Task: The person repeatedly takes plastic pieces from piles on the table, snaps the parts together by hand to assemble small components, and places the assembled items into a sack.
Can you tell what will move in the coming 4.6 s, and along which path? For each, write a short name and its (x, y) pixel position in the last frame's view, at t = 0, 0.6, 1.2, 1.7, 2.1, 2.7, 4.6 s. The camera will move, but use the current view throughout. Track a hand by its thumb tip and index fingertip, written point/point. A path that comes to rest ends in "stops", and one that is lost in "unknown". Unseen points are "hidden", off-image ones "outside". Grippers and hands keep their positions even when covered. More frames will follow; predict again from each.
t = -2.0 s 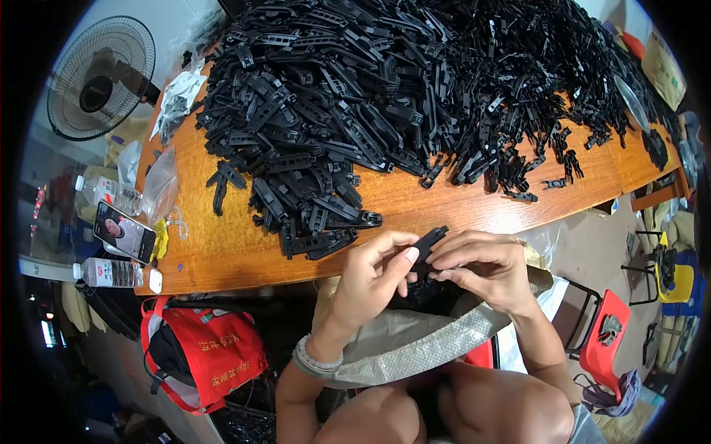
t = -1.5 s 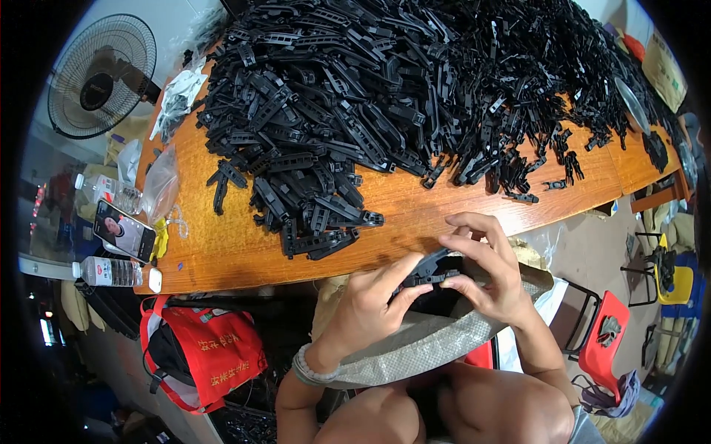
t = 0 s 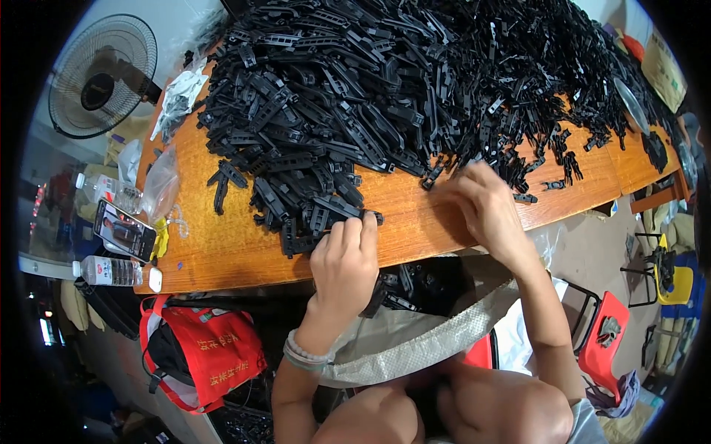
long black plastic lever: (358, 218) (383, 232) (390, 259) (411, 268) (420, 282) hidden hidden
small black plastic clip: (432, 175) (444, 205) (425, 272) (423, 278) (435, 280) hidden hidden
long black plastic lever: hidden (368, 212) (368, 212) (368, 212) (368, 212) (368, 212) (408, 263)
left hand: (368, 237)/(369, 216) (406, 252)/(396, 237) (378, 266)/(379, 255) (412, 289)/(404, 256) (415, 295)/(413, 264) (402, 271)/(396, 251) (418, 278)/(408, 244)
right hand: (452, 202)/(450, 196) (456, 219)/(454, 206) (431, 271)/(428, 262) (426, 287)/(426, 264) (426, 294)/(426, 266) (455, 262)/(451, 251) (433, 267)/(429, 255)

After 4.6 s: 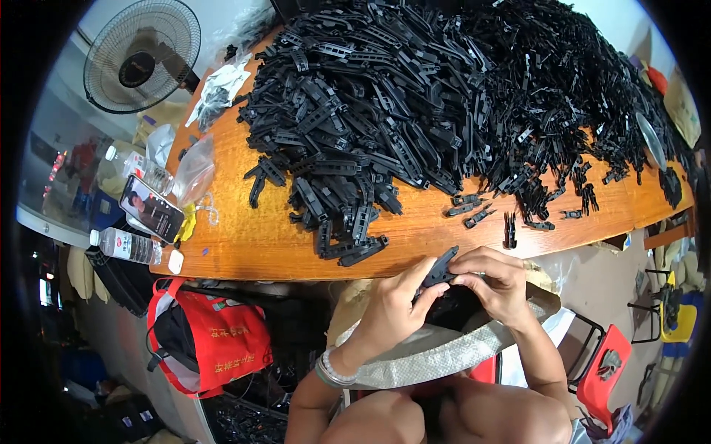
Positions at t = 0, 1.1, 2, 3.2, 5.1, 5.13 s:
long black plastic lever: (437, 272) (446, 284) hidden hidden hidden hidden
long black plastic lever: (344, 246) (344, 246) (347, 247) (421, 286) hidden hidden
small black plastic clip: (479, 216) (479, 216) (472, 227) (438, 309) hidden hidden
long black plastic lever: (363, 252) (363, 252) (381, 248) (384, 248) (389, 246) (390, 249)
left hand: (442, 288)/(436, 255) (442, 296)/(440, 268) (355, 252)/(358, 244) (413, 269)/(425, 271) (385, 258)/(379, 251) (388, 262)/(381, 254)
right hand: (456, 280)/(454, 268) (457, 286)/(459, 268) (481, 242)/(478, 229) (446, 314)/(443, 304) (470, 221)/(469, 208) (471, 224)/(470, 211)

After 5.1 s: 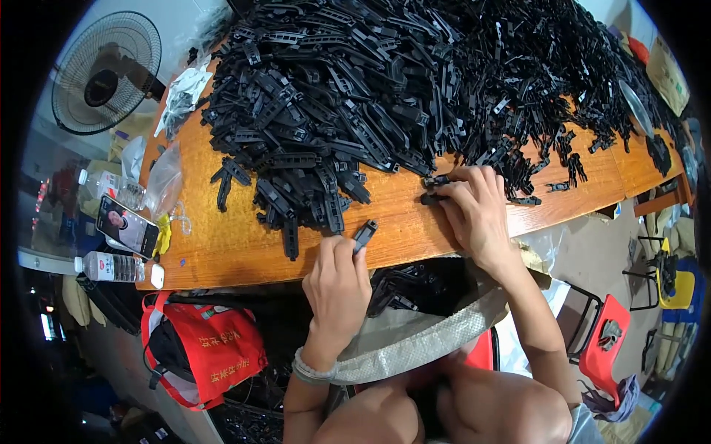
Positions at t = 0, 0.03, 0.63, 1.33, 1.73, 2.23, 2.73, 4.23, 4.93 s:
long black plastic lever: (362, 238) (363, 241) (409, 268) (419, 279) (420, 280) hidden hidden hidden hidden
small black plastic clip: (434, 198) (435, 200) (424, 279) (436, 281) (435, 276) hidden hidden hidden hidden
long black plastic lever: hidden hidden hidden hidden (337, 205) (359, 215) (405, 259) hidden hidden
small black plastic clip: (438, 181) (438, 181) (438, 181) (438, 181) (438, 181) (439, 181) (415, 277) hidden hidden
long black plastic lever: hidden hidden hidden hidden hidden hidden (330, 223) (330, 223) (399, 242)
small black plastic clip: (491, 209) (491, 209) (491, 209) (491, 209) (491, 209) (491, 209) (491, 209) (491, 209) (458, 237)
left hand: (360, 250)/(353, 244) (364, 254)/(355, 247) (411, 280)/(406, 252) (420, 294)/(415, 268) (418, 295)/(413, 269) (346, 236)/(357, 218) (395, 260)/(401, 247) (408, 296)/(409, 267) (388, 246)/(391, 234)
right hand: (449, 203)/(446, 189) (450, 205)/(447, 192) (427, 287)/(428, 275) (432, 283)/(429, 264) (431, 285)/(429, 264) (456, 188)/(452, 180) (427, 278)/(423, 268) (448, 276)/(451, 258) (459, 244)/(457, 223)

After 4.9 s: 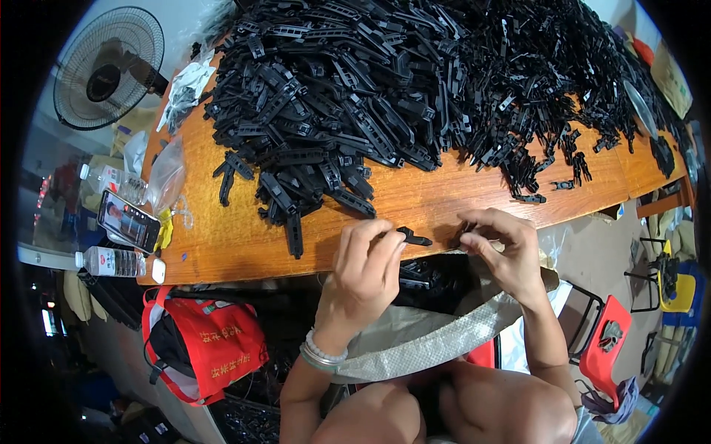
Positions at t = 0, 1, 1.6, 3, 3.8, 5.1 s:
long black plastic lever: (404, 236) (413, 267) (430, 272) (451, 258) hidden hidden
small black plastic clip: (463, 233) (439, 268) (447, 269) (460, 261) hidden hidden
long black plastic lever: (353, 203) (353, 203) (353, 203) (353, 203) (356, 207) (429, 279)
small black plastic clip: (530, 199) (530, 199) (530, 199) (530, 199) (522, 206) (447, 275)
left hand: (393, 241)/(396, 229) (422, 281)/(418, 251) (422, 285)/(424, 259) (436, 284)/(437, 251) (368, 220)/(360, 212) (424, 292)/(424, 263)
right hand: (464, 240)/(463, 219) (436, 279)/(441, 246) (432, 283)/(436, 256) (441, 276)/(438, 248) (523, 210)/(524, 201) (434, 291)/(437, 261)

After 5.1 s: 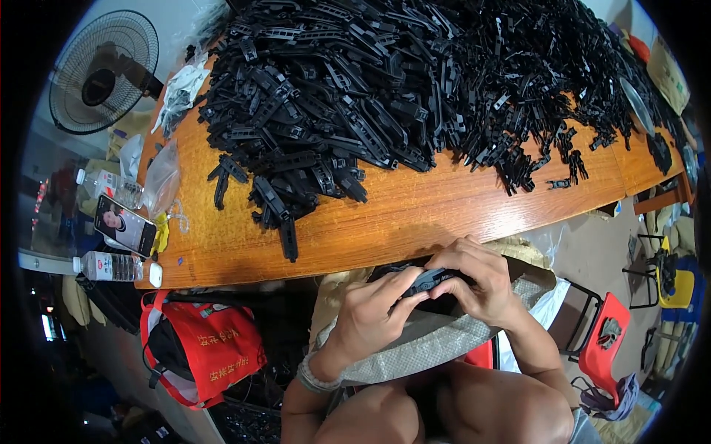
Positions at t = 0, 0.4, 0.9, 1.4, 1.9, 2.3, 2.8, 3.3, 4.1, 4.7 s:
long black plastic lever: hidden hidden hidden hidden (315, 201) (306, 200) (333, 233) (372, 246) (419, 271) (427, 285)
small black plastic clip: hidden hidden hidden hidden hidden hidden hidden (474, 187) (435, 278) (445, 283)
long black plastic lever: (289, 239) (289, 239) (289, 239) (354, 256) stops
bunch of small black plastic clips: hidden (483, 151) (478, 161) (457, 190) (458, 185) (448, 184) (452, 186) (457, 186) (469, 188) (469, 188)
left hand: (419, 295)/(418, 265) (409, 298)/(404, 272) (284, 163)/(272, 141) (339, 184)/(317, 155) (329, 186)/(323, 181) (306, 202)/(292, 198) (325, 240)/(331, 214) (357, 258)/(376, 240) (416, 288)/(416, 256) (422, 299)/(420, 268)
right hand: (428, 294)/(431, 263) (431, 300)/(428, 274) (465, 180)/(472, 138) (445, 213)/(456, 165) (467, 185)/(471, 171) (455, 162)/(458, 158) (475, 175)/(464, 160) (474, 190)/(473, 170) (442, 283)/(440, 270) (436, 290)/(436, 270)

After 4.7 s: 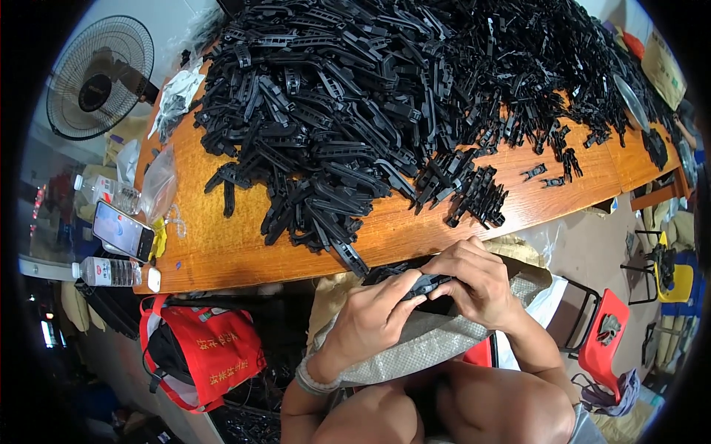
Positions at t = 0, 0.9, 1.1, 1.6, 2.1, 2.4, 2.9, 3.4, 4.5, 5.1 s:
long black plastic lever: (350, 258) (350, 258) (353, 258) (376, 256) (406, 265) (407, 276) (412, 287) (415, 286) (440, 275) (439, 288)
small black plastic clip: hidden hidden (453, 167) (431, 273) (414, 282) (421, 282) (433, 286) (436, 284) (450, 275) (450, 290)
left hand: (417, 299)/(415, 269) (326, 253)/(324, 243) (334, 268)/(342, 249) (380, 272)/(380, 267) (391, 277)/(397, 262) (412, 292)/(404, 261) (414, 300)/(408, 272) (417, 298)/(411, 271) (425, 293)/(423, 270) (441, 304)/(431, 281)
right hand: (432, 290)/(431, 270) (440, 171)/(445, 143) (449, 174)/(450, 141) (446, 268)/(438, 265) (427, 283)/(421, 274) (430, 278)/(427, 270) (422, 304)/(424, 263) (425, 291)/(431, 270) (431, 291)/(424, 259) (451, 275)/(435, 276)

